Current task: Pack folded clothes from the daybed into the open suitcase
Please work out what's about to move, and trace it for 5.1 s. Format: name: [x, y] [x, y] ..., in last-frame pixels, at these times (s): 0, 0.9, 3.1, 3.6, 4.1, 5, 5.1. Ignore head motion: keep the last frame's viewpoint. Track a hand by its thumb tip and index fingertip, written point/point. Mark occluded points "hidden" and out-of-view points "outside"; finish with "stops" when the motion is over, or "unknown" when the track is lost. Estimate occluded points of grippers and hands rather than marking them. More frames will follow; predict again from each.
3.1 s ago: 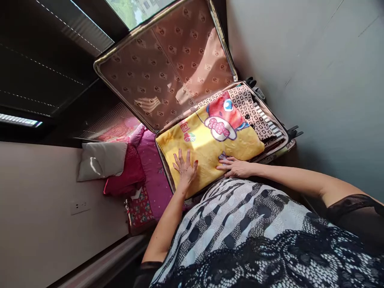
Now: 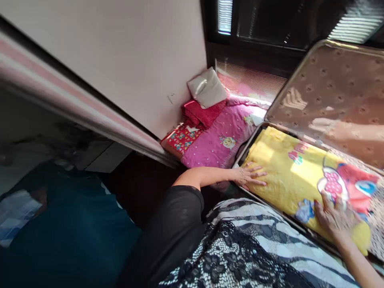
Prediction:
folded yellow cartoon blanket: [306, 182] [301, 173] [298, 166] [298, 169] stops
left hand: [245, 187]/[261, 183] [274, 206]/[294, 211] [284, 206]/[295, 204] [285, 202]/[293, 204] [287, 201]/[295, 204] [286, 204]/[293, 204] [286, 205]/[290, 206]
right hand: [312, 199]/[316, 183] [288, 220]/[282, 220] [283, 216]/[273, 210] unknown

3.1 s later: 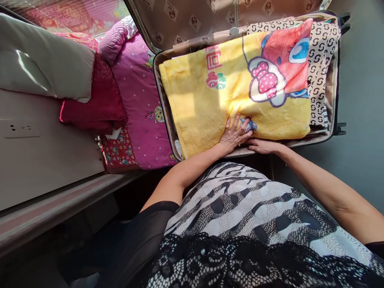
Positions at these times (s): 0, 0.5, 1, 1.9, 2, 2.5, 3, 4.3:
folded yellow cartoon blanket: [235, 88] [237, 92] [236, 93] [242, 101] stops
tan luggage straps with buckle: hidden hidden hidden [254, 156] [254, 155] [252, 151] [256, 159] [264, 147]
left hand: [244, 140]/[252, 131] [243, 136]/[251, 130] [244, 134]/[252, 130] [242, 141]/[248, 135] [242, 143]/[247, 139] [247, 150]/[245, 151] [253, 167]/[251, 167] [267, 143]/[259, 149]

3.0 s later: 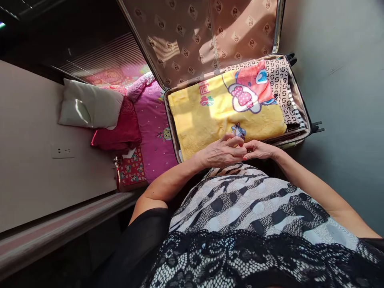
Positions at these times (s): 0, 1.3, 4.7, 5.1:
tan luggage straps with buckle: [242, 154] [246, 142] [223, 106] [223, 109]
left hand: [239, 158]/[238, 160] [247, 138]/[242, 145] [217, 111]/[218, 116] [221, 113]/[221, 117]

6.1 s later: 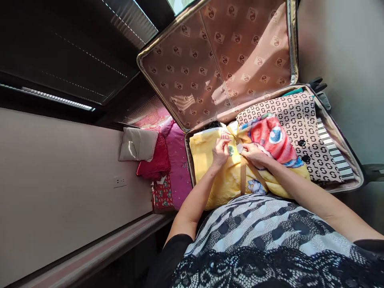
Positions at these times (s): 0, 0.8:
left hand: [225, 145]/[229, 143] [232, 153]/[229, 140]

